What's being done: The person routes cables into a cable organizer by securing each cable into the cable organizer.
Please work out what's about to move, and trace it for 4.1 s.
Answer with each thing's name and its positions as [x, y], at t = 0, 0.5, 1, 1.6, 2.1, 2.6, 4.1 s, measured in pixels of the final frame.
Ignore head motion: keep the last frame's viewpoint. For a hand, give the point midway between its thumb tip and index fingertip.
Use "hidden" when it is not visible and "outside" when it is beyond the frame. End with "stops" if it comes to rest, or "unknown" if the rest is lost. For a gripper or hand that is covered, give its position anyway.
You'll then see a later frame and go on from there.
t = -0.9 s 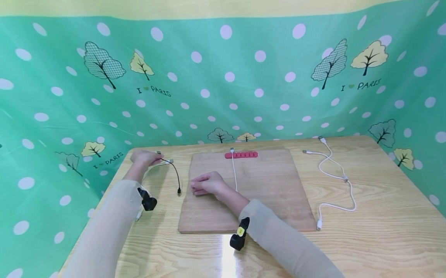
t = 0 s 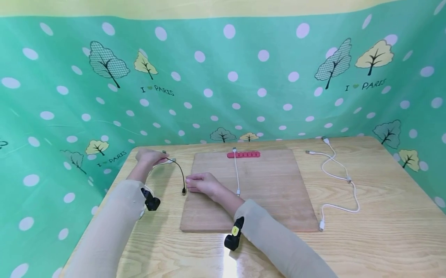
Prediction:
short black USB cable: [180, 168] [182, 168] [186, 167] [199, 166] [208, 166] [214, 167] [232, 167]
left hand: [159, 154] [160, 153] [166, 151] [184, 149] [193, 148] [206, 145] [229, 142]
right hand: [182, 181] [182, 182] [186, 181] [197, 182] [207, 182] [216, 186] [229, 186]

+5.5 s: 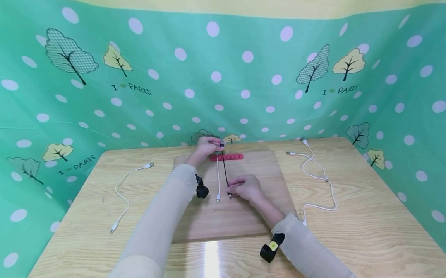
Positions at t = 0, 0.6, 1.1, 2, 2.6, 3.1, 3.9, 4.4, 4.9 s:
white USB cable: [116, 191] [116, 191] [116, 191] [116, 191] [116, 191] [116, 191] [116, 191] [116, 191] [117, 204]
left hand: [220, 145] [221, 149] [220, 150] [216, 150] [206, 150] [193, 154] [170, 154] [155, 153] [145, 160]
right hand: [225, 189] [224, 192] [223, 192] [222, 192] [222, 190] [216, 189] [207, 190] [204, 191] [201, 192]

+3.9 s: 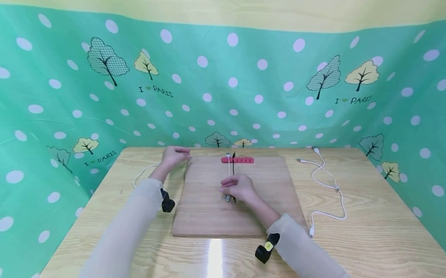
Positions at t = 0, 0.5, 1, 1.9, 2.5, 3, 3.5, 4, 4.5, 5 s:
white USB cable: [134, 184] [134, 184] [149, 179] [171, 162] [161, 187] [170, 188] [182, 189] [197, 193] [197, 199] [196, 191]
left hand: [186, 153] [171, 151] [162, 157] [160, 163] [166, 153] [170, 148] [177, 148] [182, 148] [184, 146] [186, 140]
right hand: [218, 188] [216, 188] [212, 189] [212, 188] [211, 188] [210, 188] [207, 190] [196, 192] [180, 194] [177, 197]

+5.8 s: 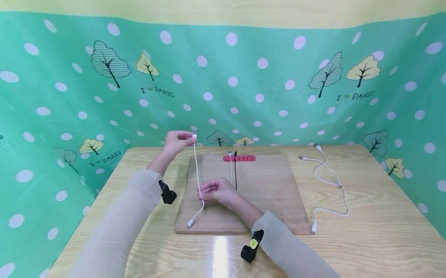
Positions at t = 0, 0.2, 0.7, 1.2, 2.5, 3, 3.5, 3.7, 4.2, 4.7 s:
white USB cable: [198, 181] [204, 178] [210, 179] [215, 179] [239, 179] [244, 181] [242, 181] [241, 181] [240, 182] [238, 183]
left hand: [191, 137] [196, 135] [203, 137] [208, 140] [235, 144] [238, 146] [239, 149] stops
right hand: [196, 195] [201, 193] [208, 193] [215, 194] [240, 196] stops

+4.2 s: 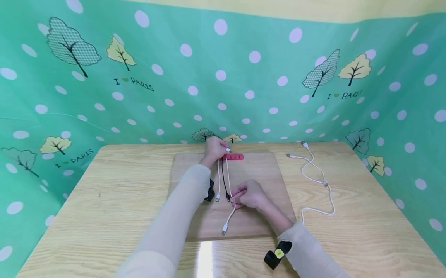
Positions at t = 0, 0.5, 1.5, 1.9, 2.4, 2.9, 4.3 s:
white USB cable: [230, 189] [229, 190] [229, 209] [229, 216] [222, 233] stops
left hand: [225, 149] [225, 149] [224, 150] [225, 154] [226, 161] [228, 166] [241, 183]
right hand: [229, 201] [228, 201] [234, 193] [243, 190] [254, 186] [263, 182] [295, 164]

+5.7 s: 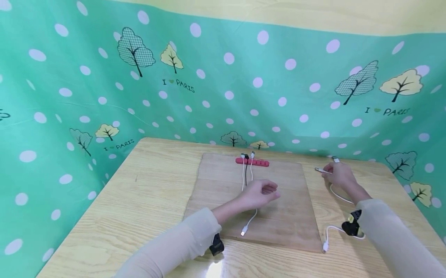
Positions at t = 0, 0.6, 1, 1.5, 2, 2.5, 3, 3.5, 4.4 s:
white USB cable: [330, 188] [331, 188] [333, 188] [335, 190] [335, 192] [323, 191] [316, 192] [307, 192] [294, 186]
left hand: [277, 192] [279, 192] [277, 192] [275, 192] [275, 190] [281, 190] [289, 189] [293, 190] [291, 194]
right hand: [323, 174] [324, 174] [327, 172] [326, 165] [317, 164] [310, 165] [305, 165] [300, 165] [294, 160]

